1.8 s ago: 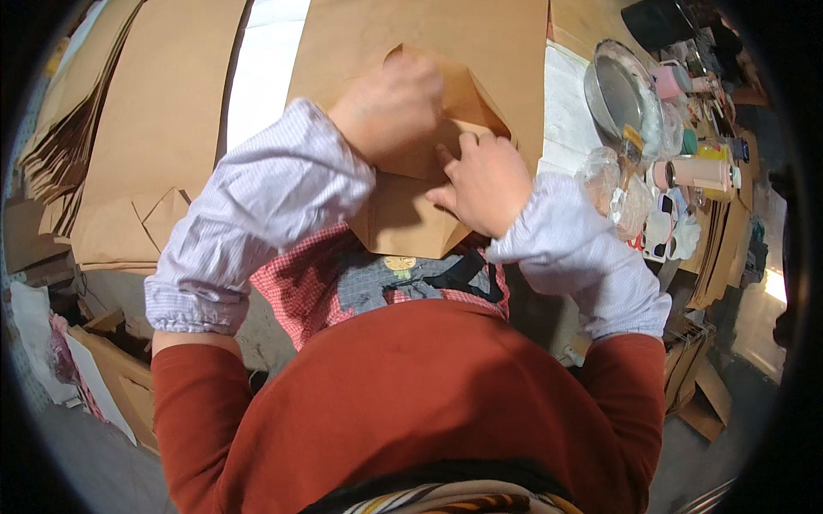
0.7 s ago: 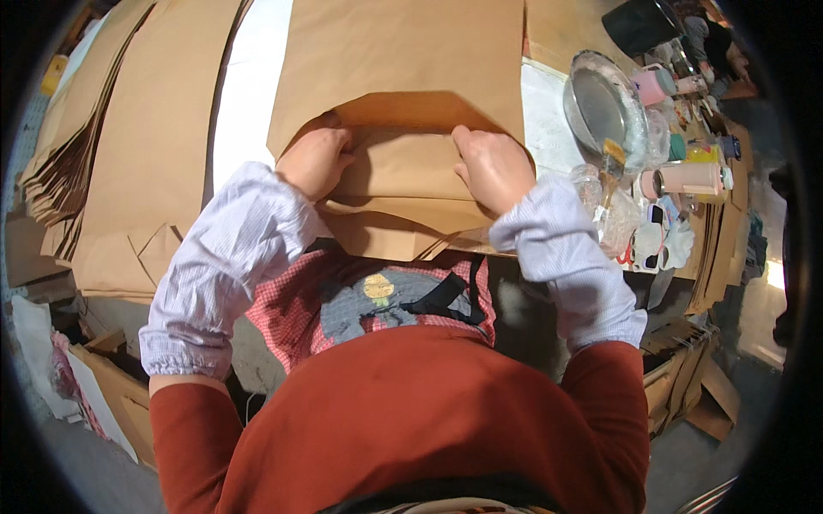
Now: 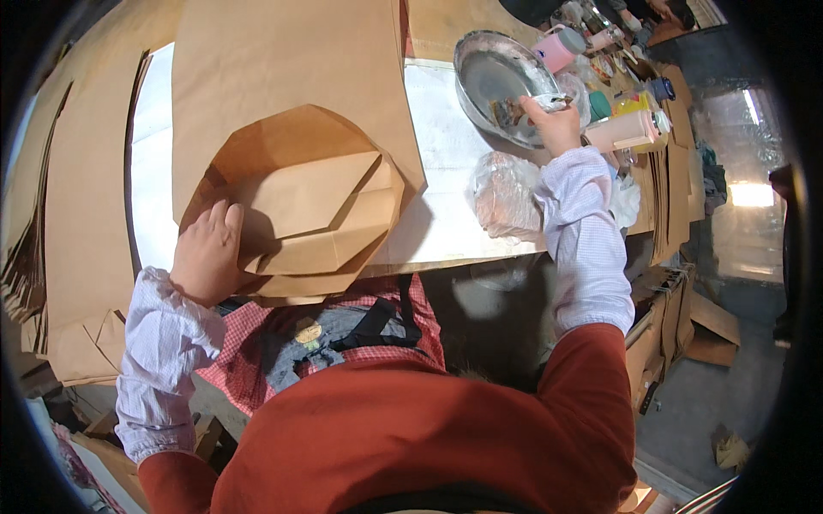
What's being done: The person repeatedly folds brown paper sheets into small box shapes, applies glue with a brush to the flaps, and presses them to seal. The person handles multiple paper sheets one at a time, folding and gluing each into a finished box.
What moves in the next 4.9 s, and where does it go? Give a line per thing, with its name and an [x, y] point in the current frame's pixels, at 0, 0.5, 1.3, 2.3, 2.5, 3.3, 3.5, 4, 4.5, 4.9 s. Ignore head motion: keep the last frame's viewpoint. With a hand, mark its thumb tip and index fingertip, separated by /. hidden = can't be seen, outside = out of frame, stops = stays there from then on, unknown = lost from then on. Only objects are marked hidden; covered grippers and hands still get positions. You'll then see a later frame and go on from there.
brown paper bag: [293, 135] [294, 136] [274, 153] [274, 152] [273, 151] [284, 155] [283, 151] [278, 158] [274, 161] [280, 156]
glue brush with white-wrapped handle: [530, 108] [556, 126] [290, 205] [313, 201] [393, 148] [406, 195] [404, 128] [341, 126] [334, 125] [329, 131]
left hand: [255, 268]/[233, 215] [255, 280]/[230, 182] [279, 277]/[245, 164] [263, 263]/[243, 239] [254, 229]/[244, 223] [256, 190]/[251, 188] [262, 195]/[261, 196] [222, 192]/[206, 164] [236, 174]/[204, 148] [261, 213]/[257, 168]
right hand: [529, 98]/[533, 103] [563, 121]/[554, 116] [268, 202]/[270, 205] [312, 213]/[304, 199] [370, 145]/[369, 143] [391, 187]/[401, 195] [423, 137]/[401, 129] [380, 125]/[346, 121] [371, 121]/[340, 118] [354, 128]/[329, 130]

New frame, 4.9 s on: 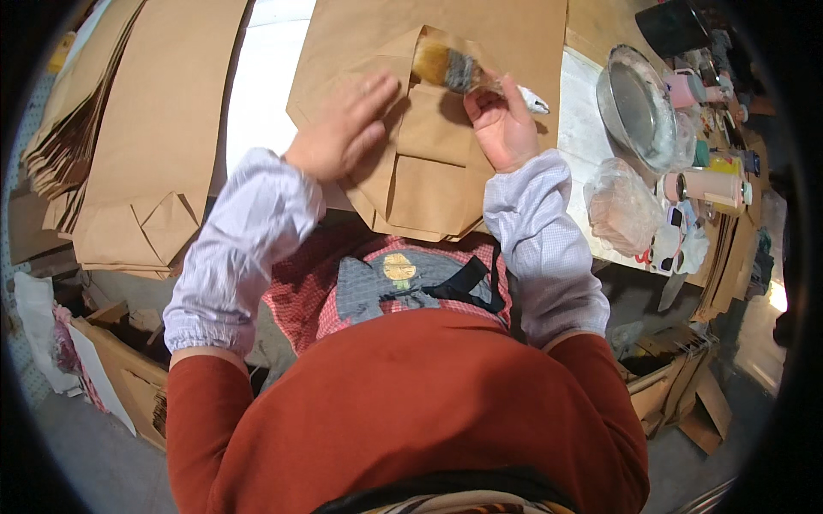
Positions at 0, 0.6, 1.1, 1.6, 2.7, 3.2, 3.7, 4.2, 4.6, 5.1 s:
brown paper bag: [424, 84] [436, 85] [436, 80] [434, 97] [435, 46] [448, 51] [439, 56] [435, 72] [436, 77] [437, 82]
glue brush with white-wrapped handle: [478, 78] [480, 239] [397, 190] [505, 239] [431, 51] [640, 163] [636, 180] stops
left hand: [385, 133]/[395, 87] [392, 124]/[399, 76] [382, 96]/[395, 80] [387, 98]/[396, 81] [386, 112]/[375, 100] [377, 106]/[374, 95] [352, 73]/[358, 55] [349, 86]/[353, 83] [342, 108]/[354, 90] [334, 168]/[372, 151]
right hand: [508, 85]/[481, 78] [476, 250]/[472, 232] [410, 206]/[387, 187] [486, 252]/[487, 231] [420, 50]/[423, 53] [625, 176]/[634, 153] [507, 110]/[512, 100] [509, 121]/[508, 114] [513, 152]/[502, 136] [510, 208]/[500, 177]

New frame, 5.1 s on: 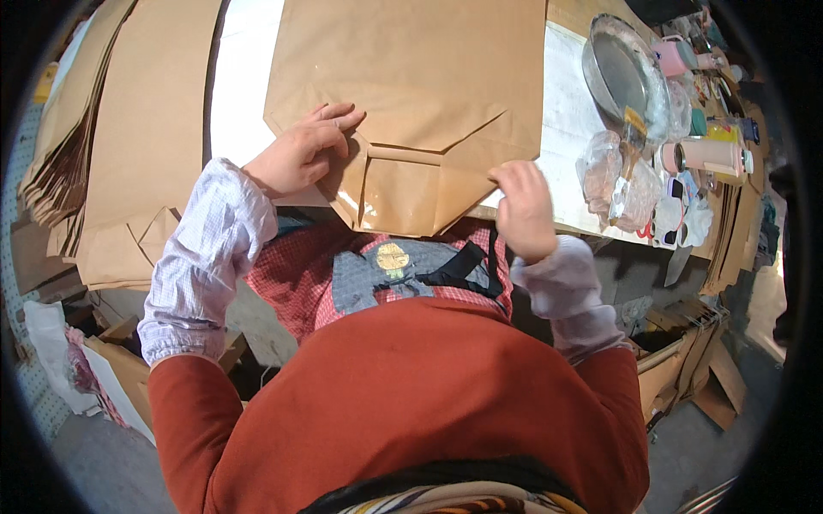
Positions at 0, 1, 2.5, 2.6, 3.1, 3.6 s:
brown paper bag: [409, 71] outside outside [183, 16] [146, 90] [147, 120]
left hand: [320, 166]/[355, 145] [378, 96]/[351, 98] [273, 89]/[275, 82] [181, 104]/[182, 82] [125, 199]/[134, 175] [209, 188]/[211, 152]
right hand: [500, 190]/[487, 159] [447, 113]/[475, 126] [467, 105]/[464, 92] [466, 109]/[464, 97] [464, 119]/[461, 105] [473, 118]/[479, 92]

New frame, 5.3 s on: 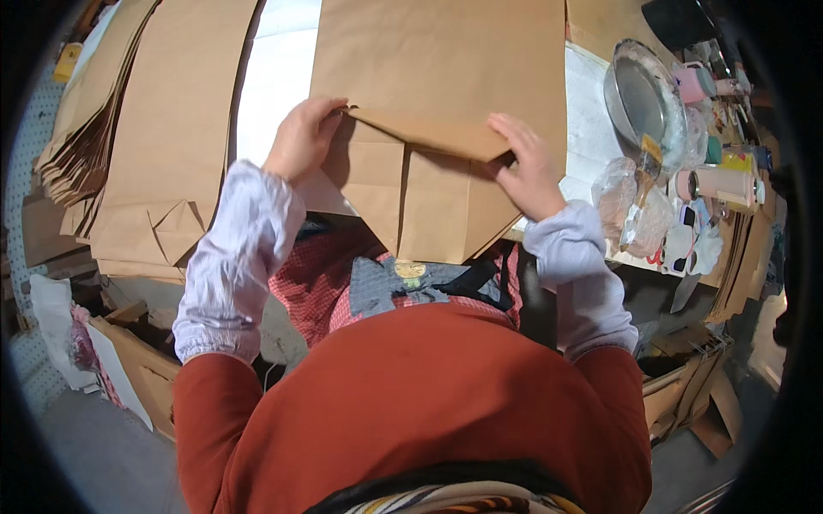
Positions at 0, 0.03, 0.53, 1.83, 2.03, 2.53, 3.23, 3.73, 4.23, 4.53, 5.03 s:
brown paper bag: [437, 96] [436, 99] [437, 102] [453, 106] [461, 100] [427, 101] [427, 78] [447, 74] [491, 82] [500, 66] [526, 58]
glue brush with white-wrapped handle: [646, 177] [646, 177] [646, 177] [646, 177] [646, 177] [646, 177] [646, 177] [646, 177] [670, 188] [672, 136] [685, 147]
left hand: [350, 124]/[346, 105] [339, 112]/[342, 107] [335, 113]/[331, 112] [409, 109]/[393, 77] [379, 111]/[399, 96] [397, 72]/[404, 51] [350, 149]/[368, 106] [383, 143]/[379, 123] [378, 188]/[372, 123] [359, 206]/[364, 133] [390, 206]/[392, 88]
right hand: [482, 165]/[495, 116] [486, 156]/[495, 115] [511, 134]/[506, 117] [491, 129]/[499, 101] [399, 119]/[406, 118] [468, 189]/[476, 148] [533, 163]/[516, 130] [494, 144]/[499, 132] [664, 193]/[670, 177] [675, 122]/[674, 131] [702, 143]/[692, 138]

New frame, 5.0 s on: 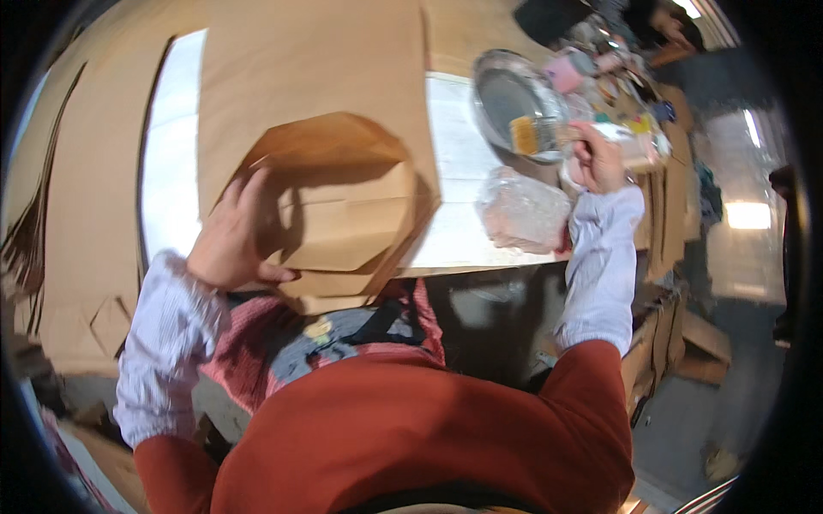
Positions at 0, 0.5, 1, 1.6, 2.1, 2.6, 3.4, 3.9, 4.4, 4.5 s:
brown paper bag: [319, 128] [299, 148] [299, 147] [302, 145] [315, 145] [312, 147] [304, 165] [313, 153] stops
glue brush with white-wrapped handle: [566, 135] [302, 192] [392, 212] [356, 182] [321, 205] [416, 196] [354, 146] [372, 264] [372, 321] [361, 316]
left hand: [285, 273]/[264, 164] [294, 274]/[272, 162] [290, 257]/[273, 176] [279, 250]/[265, 227] [278, 193]/[265, 187] [278, 187]/[276, 186] [283, 199]/[260, 160] [285, 211]/[278, 167] [285, 207]/[277, 164] [282, 202]/[277, 163]
right hand: [581, 124]/[570, 124] [287, 190]/[289, 197] [396, 201]/[402, 212] [355, 181]/[354, 175] [312, 193]/[319, 199] [415, 177]/[413, 186] [388, 140]/[360, 138] [372, 250]/[363, 247] [381, 323]/[372, 311] [366, 325]/[353, 314]

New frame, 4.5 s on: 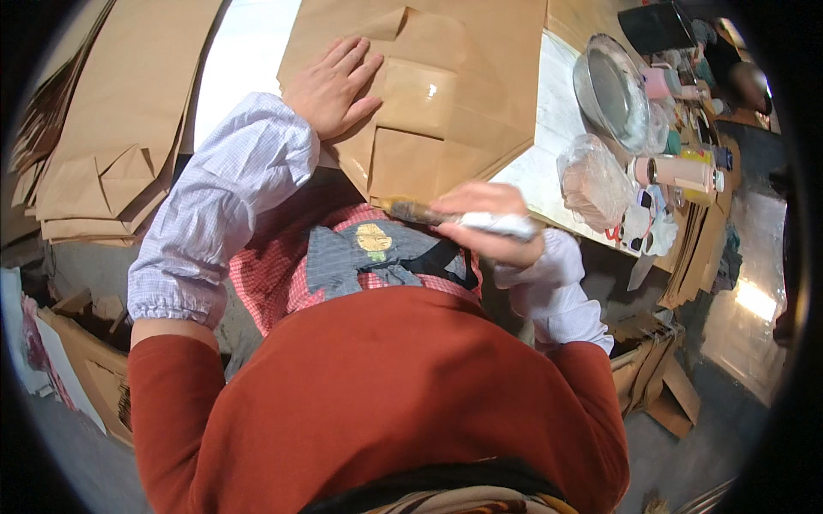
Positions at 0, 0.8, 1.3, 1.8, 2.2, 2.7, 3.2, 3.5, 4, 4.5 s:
brown paper bag: [418, 58] [416, 73] [415, 47] [420, 36] [428, 43] [421, 42] [416, 53] [418, 53] [415, 52] [411, 54]
glue brush with white-wrapped handle: [453, 217] [464, 223] [505, 57] [411, 25] [609, 132] [611, 157] stops
left hand: [367, 91]/[374, 52] [367, 74]/[376, 56] [362, 79]/[372, 62] [364, 86]/[353, 73] [359, 84]/[357, 71] [336, 48]/[343, 29] [319, 115]/[348, 79] [319, 136]/[356, 107] [343, 112]/[334, 104] [376, 71]/[340, 74]
right hand: [446, 232]/[437, 216] [452, 228]/[455, 216] [495, 48]/[497, 56] [402, 24]/[408, 31] [600, 139]/[610, 120] [486, 75]/[490, 63] [482, 146]/[462, 117] [494, 168]/[479, 135] [471, 150]/[479, 148] [456, 105]/[476, 114]

